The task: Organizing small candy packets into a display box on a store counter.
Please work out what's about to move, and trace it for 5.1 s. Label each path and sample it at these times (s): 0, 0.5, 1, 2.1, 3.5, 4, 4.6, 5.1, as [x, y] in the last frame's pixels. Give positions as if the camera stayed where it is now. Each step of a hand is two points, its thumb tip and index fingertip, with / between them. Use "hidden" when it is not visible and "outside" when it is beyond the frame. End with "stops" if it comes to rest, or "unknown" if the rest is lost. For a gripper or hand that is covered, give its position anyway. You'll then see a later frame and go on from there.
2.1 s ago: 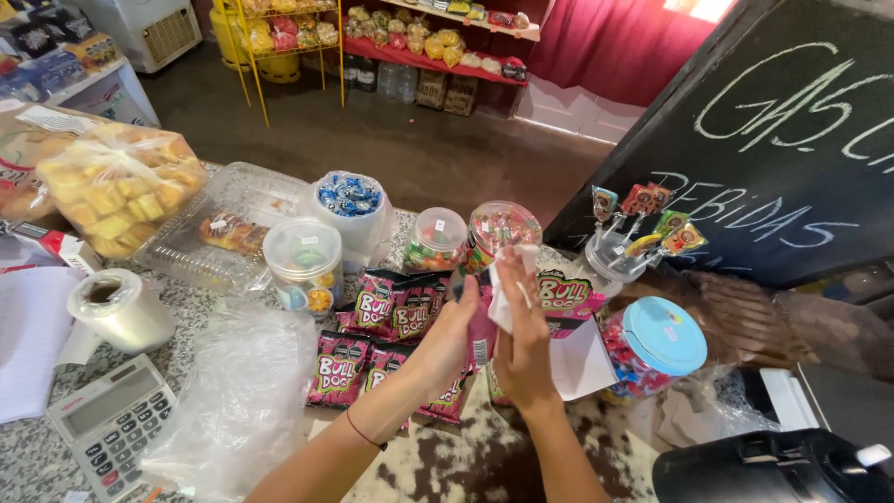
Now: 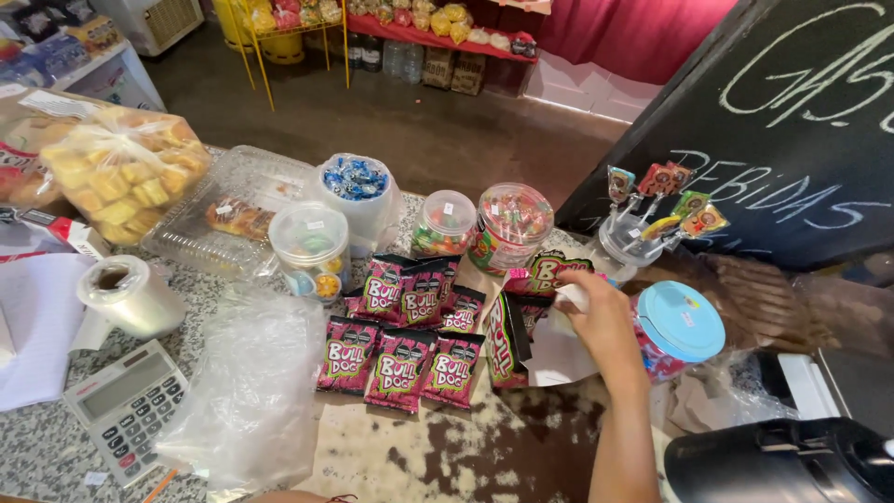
white cleaning wipe: [570, 296] [610, 276] [554, 291] [485, 277] [458, 304] [485, 294] [548, 300] [493, 309]
pink Bull Dog candy packet: [531, 310] [547, 318] stops
pink Bull Dog candy packet: [423, 295] [428, 292] [457, 271] [464, 279] [423, 256] [450, 264] [478, 281] [452, 265]
right hand: [554, 306]/[556, 278] [619, 301]/[602, 281] [560, 307]/[545, 258] [471, 323]/[454, 269] [449, 353]/[428, 319] [485, 321]/[484, 279] [501, 292]/[517, 273] [484, 297]/[472, 284]

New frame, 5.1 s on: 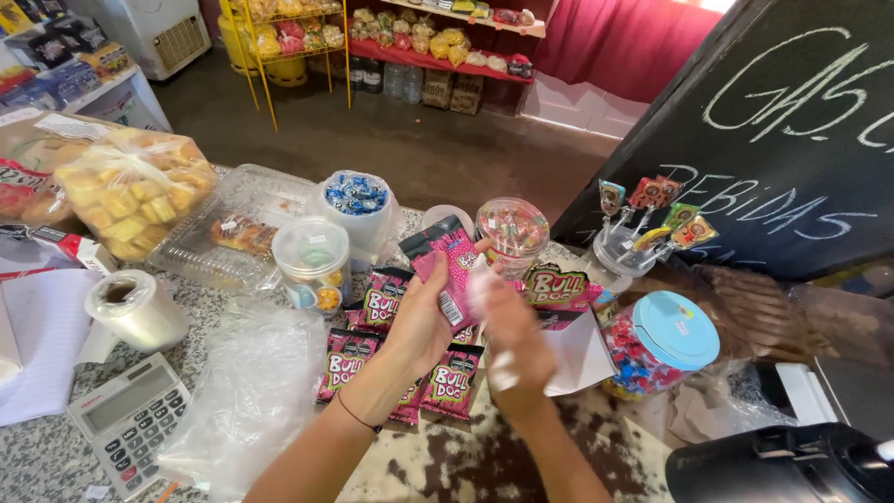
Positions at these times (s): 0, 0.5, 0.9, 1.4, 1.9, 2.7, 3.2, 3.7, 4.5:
white cleaning wipe: [487, 314] [469, 300] [484, 287] [506, 289] [545, 330] [587, 319] [569, 314] [566, 310] [519, 308]
pink Bull Dog candy packet: [448, 272] [450, 262] [470, 269] [476, 288] [482, 298] [555, 335] [553, 341] [550, 334] hidden
pink Bull Dog candy packet: [450, 381] [450, 381] [450, 381] [450, 381] [450, 381] [450, 381] [450, 381] [458, 376] [452, 293]
left hand: [443, 247]/[463, 257] [412, 241]/[489, 236] [440, 257]/[485, 261] [458, 269]/[508, 280] [490, 289]/[482, 239] [514, 304]/[503, 275] [450, 344]/[451, 334] [450, 352]/[449, 344] [452, 256]/[436, 257]
right hand: [479, 303]/[467, 290] [457, 328]/[438, 310] [479, 328]/[467, 291] [482, 321]/[492, 268] [517, 313]/[504, 287] [580, 325]/[570, 319] [571, 326]/[566, 319] [581, 316]/[568, 311] [481, 311]/[510, 289]

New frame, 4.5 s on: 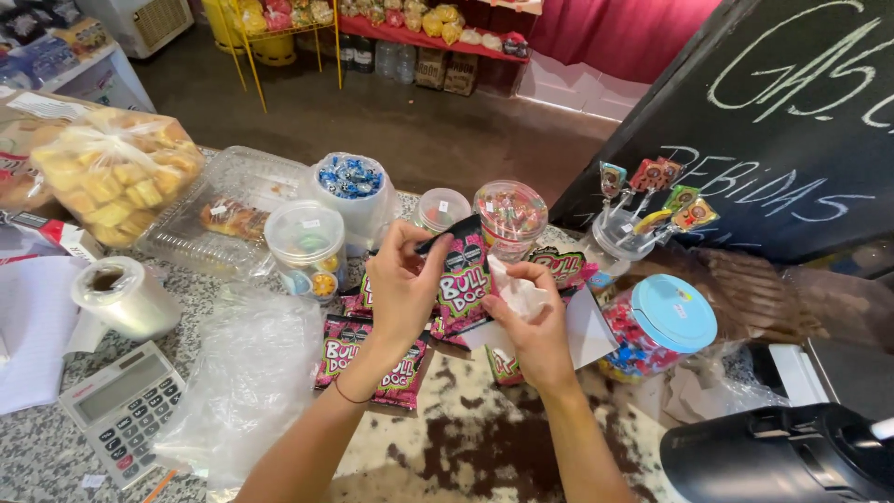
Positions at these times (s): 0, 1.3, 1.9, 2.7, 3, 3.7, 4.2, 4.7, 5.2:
white cleaning wipe: [520, 293] [480, 296] [487, 273] [506, 268] [501, 273] [543, 292] [461, 294] [508, 274] [509, 275]
pink Bull Dog candy packet: [461, 279] [445, 247] [472, 256] [491, 281] [506, 272] [494, 282] [450, 245] [461, 250] [482, 274]
left hand: [452, 241]/[434, 242] [408, 235]/[441, 233] [438, 247]/[485, 251] [481, 263]/[519, 261] [458, 254]/[486, 219] [478, 272]/[491, 278] [419, 240]/[452, 233] [425, 245]/[452, 231] [478, 265]/[516, 283]
right hand: [481, 297]/[510, 274] [457, 328]/[458, 307] [455, 328]/[451, 278] [480, 303]/[490, 254] [468, 308]/[495, 248] [498, 299]/[511, 290] [454, 329]/[437, 303] [495, 305]/[495, 266] [463, 343]/[480, 273]

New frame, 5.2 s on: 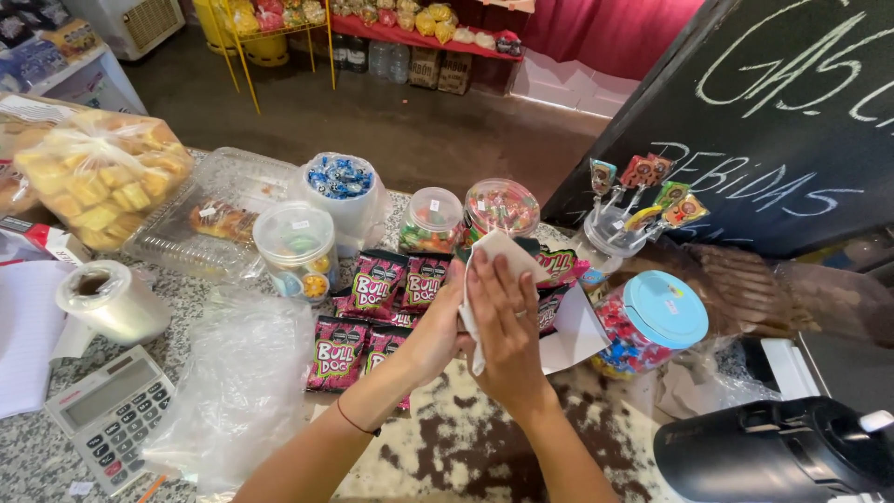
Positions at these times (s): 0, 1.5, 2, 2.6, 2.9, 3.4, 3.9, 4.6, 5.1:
white cleaning wipe: [497, 272] [576, 309] [568, 306] [549, 295] [555, 289] [522, 289] [555, 280] [472, 284] [535, 279]
pink Bull Dog candy packet: [469, 272] [503, 313] [548, 333] [528, 322] [525, 325] hidden hidden hidden hidden
pink Bull Dog candy packet: [423, 281] [423, 281] [423, 281] [423, 281] [435, 284] [477, 278] [451, 268] [439, 251] [459, 266]
left hand: [467, 263]/[506, 281] [501, 294]/[503, 284] [456, 290]/[461, 286] [410, 281]/[421, 248] [414, 278]/[417, 272] [455, 257]/[455, 252] [451, 245]/[444, 260] [411, 222]/[449, 218] [428, 231]/[458, 231]
right hand: [451, 342]/[468, 271] [531, 312]/[547, 279] [564, 319]/[557, 305] [533, 316]/[542, 293] [537, 305]/[545, 284] [486, 304]/[495, 274] [530, 277]/[536, 261] [455, 318]/[454, 277] [522, 285]/[522, 255]

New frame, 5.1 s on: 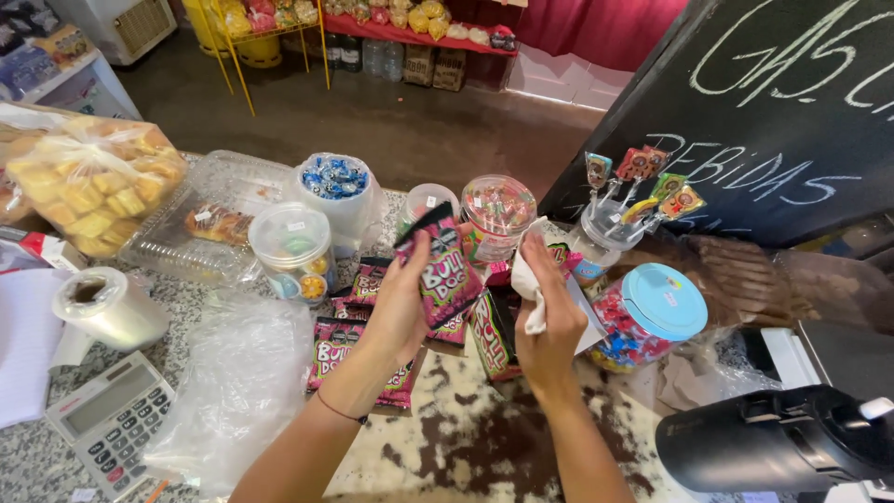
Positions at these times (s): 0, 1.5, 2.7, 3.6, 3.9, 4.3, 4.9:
white cleaning wipe: [531, 275] [487, 306] [461, 289] [456, 289] [448, 290] [468, 287] [555, 263]
pink Bull Dog candy packet: [441, 265] [465, 283] hidden [444, 254] [443, 272] [440, 264] [456, 282]
left hand: [423, 229]/[454, 228] [420, 250]/[459, 211] [438, 250]/[478, 250] [404, 235]/[436, 209] [415, 236]/[466, 225] [405, 221]/[450, 212] [403, 233]/[459, 224]
right hand: [519, 282]/[518, 251] [448, 316]/[465, 268] [462, 309]/[452, 272] [455, 311]/[447, 264] [440, 326]/[432, 280] [463, 309]/[467, 257] [555, 267]/[545, 224]

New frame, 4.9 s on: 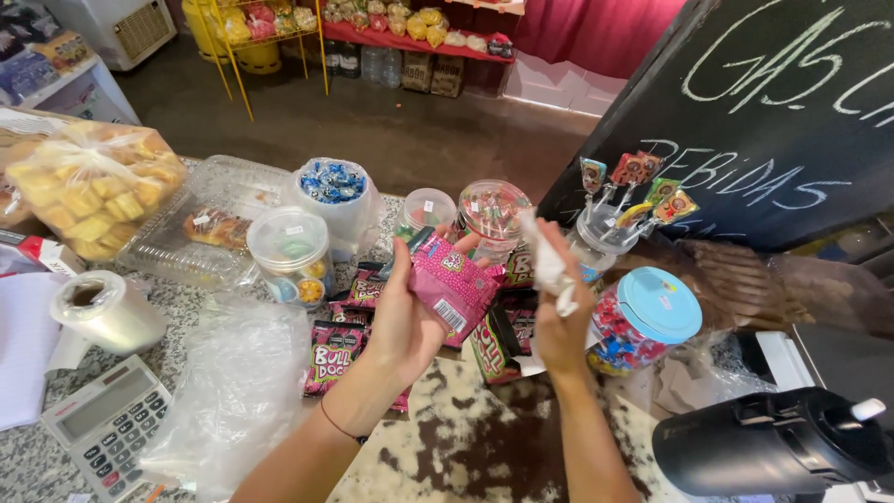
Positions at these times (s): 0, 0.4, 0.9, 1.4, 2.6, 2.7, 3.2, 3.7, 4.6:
white cleaning wipe: [549, 265] [498, 324] [608, 305] [548, 303] [552, 291] [552, 293] [588, 290] [599, 283] [467, 283]
pink Bull Dog candy packet: [451, 285] [470, 273] [565, 297] [547, 331] [540, 324] [537, 332] stops
pink Bull Dog candy packet: [367, 286] [367, 286] [367, 286] [367, 286] [367, 286] [367, 286] [377, 282] [388, 274] [431, 264]
left hand: [399, 237]/[454, 228] [400, 273]/[467, 233] [533, 349]/[544, 278] [533, 350]/[507, 321] [530, 351]/[494, 330] [517, 345]/[496, 326] [370, 280]/[368, 275] [391, 275]/[380, 268] [409, 229]/[460, 227]
right hand: [549, 270]/[539, 228] [455, 339]/[477, 272] [573, 304]/[574, 282] [566, 315]/[542, 300] [568, 301]/[553, 295] [567, 306]/[550, 295] [581, 281]/[588, 252] [603, 256]/[625, 275] [471, 311]/[470, 310]

